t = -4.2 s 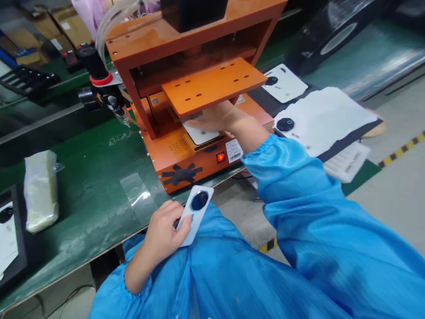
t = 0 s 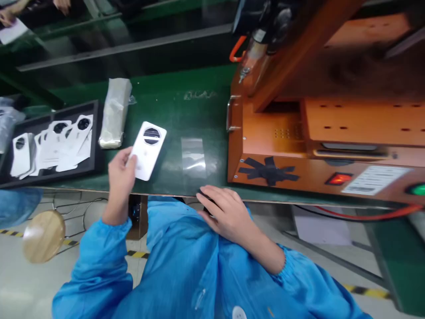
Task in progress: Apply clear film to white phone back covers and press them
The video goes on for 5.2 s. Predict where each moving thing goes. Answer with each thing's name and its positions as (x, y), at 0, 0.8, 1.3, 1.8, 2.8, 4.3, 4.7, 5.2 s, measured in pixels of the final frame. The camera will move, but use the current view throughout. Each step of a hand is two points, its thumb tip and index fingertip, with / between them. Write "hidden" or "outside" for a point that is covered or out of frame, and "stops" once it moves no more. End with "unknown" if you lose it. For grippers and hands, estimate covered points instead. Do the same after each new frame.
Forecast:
white phone back cover: (147, 151) (163, 162) (153, 157) (153, 157) (153, 157) (153, 157) (153, 157) (154, 160)
clear film backing sheet: (194, 163) (194, 163) (191, 168) (192, 169) (191, 171) (188, 171) (199, 164) (197, 166)
small clear film piece: hidden hidden hidden hidden hidden hidden (196, 169) (181, 164)
left hand: (130, 155)/(129, 148) (179, 134)/(182, 122) (191, 157)/(197, 142) (190, 156)/(191, 149) (187, 156)/(186, 157) (190, 156)/(193, 153) (194, 164)/(197, 128) (161, 170)/(162, 175)
right hand: (201, 208)/(197, 197) (202, 212)/(200, 205) (206, 159)/(194, 154) (196, 149)/(191, 145) (195, 156)/(192, 158) (195, 155)/(191, 153) (200, 167)/(198, 171) (174, 161)/(175, 157)

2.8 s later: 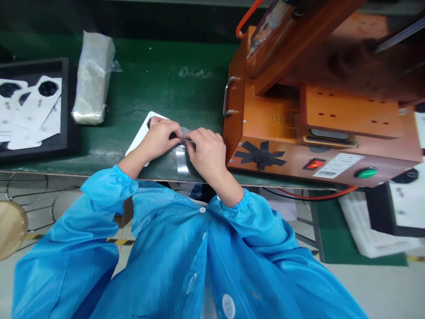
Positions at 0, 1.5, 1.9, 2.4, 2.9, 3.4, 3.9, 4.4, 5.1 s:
white phone back cover: (141, 136) (141, 136) (141, 136) (146, 140) (149, 141) (155, 152) stops
clear film backing sheet: (182, 157) (179, 156) (191, 150) stops
small clear film piece: hidden hidden (195, 150) (178, 145) (163, 140) (152, 137) stops
left hand: (180, 139)/(179, 141) (183, 140)/(187, 137) (187, 148)/(192, 110) (155, 151)/(154, 157) (141, 152)/(148, 144) (162, 171)/(156, 156) stops
right hand: (189, 140)/(185, 141) (190, 138)/(185, 136) (200, 148)/(197, 153) (172, 140)/(171, 137) (160, 134)/(169, 141) (156, 135)/(162, 142) (154, 135)/(165, 139) (158, 135)/(162, 139) (156, 136)/(161, 141)

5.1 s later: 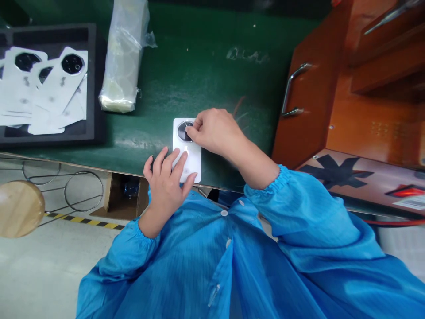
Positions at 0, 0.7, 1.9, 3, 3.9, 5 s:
white phone back cover: hidden hidden outside (315, 220) hidden hidden
white phone back cover: (187, 150) (177, 153) (424, 140) (401, 113) outside hidden
small clear film piece: (186, 131) (179, 132) outside hidden hidden hidden
left hand: (194, 172)/(187, 155) (147, 159)/(146, 140) outside (323, 216)/(295, 219) (300, 188)/(283, 197) (217, 158)/(212, 155)
right hand: (191, 130)/(196, 136) (175, 185)/(174, 166) outside (414, 89)/outside outside unknown

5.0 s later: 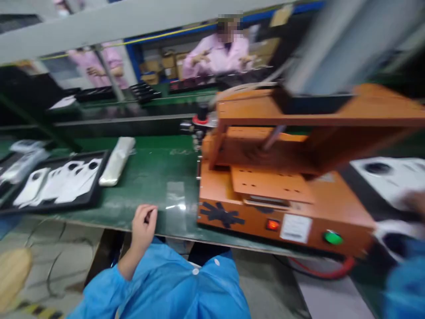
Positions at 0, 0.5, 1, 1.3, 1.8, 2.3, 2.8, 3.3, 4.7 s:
white phone back cover: hidden (80, 179) (75, 163) (139, 189) stops
clear film backing sheet: (176, 204) (176, 204) (176, 204) (176, 204) (174, 205) (161, 217) (152, 225) (146, 233) (141, 232)
left hand: (153, 212)/(156, 211) (96, 180)/(94, 181) (80, 167)/(76, 168) (136, 197)/(130, 184) (171, 197)/(172, 186) (159, 217)/(162, 212) (156, 226)/(152, 203) (147, 242)/(138, 211) (149, 228)/(152, 230)

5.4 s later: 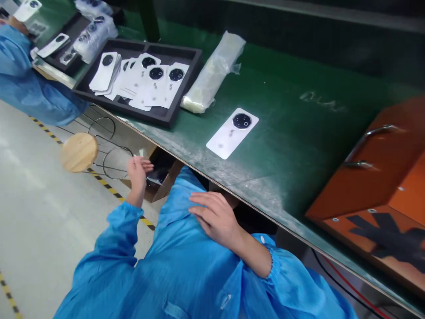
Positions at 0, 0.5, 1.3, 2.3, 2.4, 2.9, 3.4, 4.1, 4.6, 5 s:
white phone back cover: (232, 134) (232, 134) (232, 134) (238, 165) stops
small clear film piece: hidden (217, 177) (239, 166) (247, 149) (246, 149) stops
right hand: (195, 210)/(189, 212) (220, 180)/(220, 168) (249, 160)/(243, 169) (257, 143)/(259, 154) (255, 145)/(256, 154) (258, 147)/(253, 151) (254, 144)/(254, 152) stops

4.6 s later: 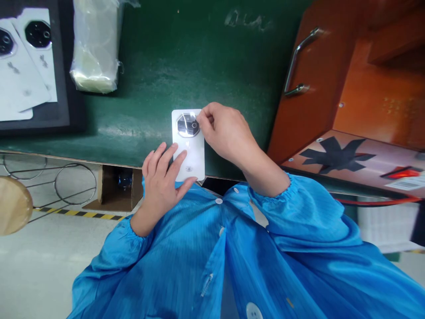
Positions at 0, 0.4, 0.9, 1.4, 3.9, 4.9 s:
white phone back cover: hidden hidden hidden hidden (301, 199) outside
white phone back cover: (189, 145) (188, 145) (193, 144) outside outside outside
small clear film piece: hidden hidden hidden hidden (340, 189) outside
small clear film piece: (189, 124) (187, 125) (186, 122) (376, 180) hidden hidden
left hand: (195, 177)/(187, 152) (195, 177)/(186, 152) (162, 165)/(161, 136) outside (299, 209)/(264, 208) (319, 227)/(312, 224)
right hand: (195, 116)/(198, 123) (197, 117)/(199, 121) (186, 183)/(185, 162) outside/(408, 263) outside outside

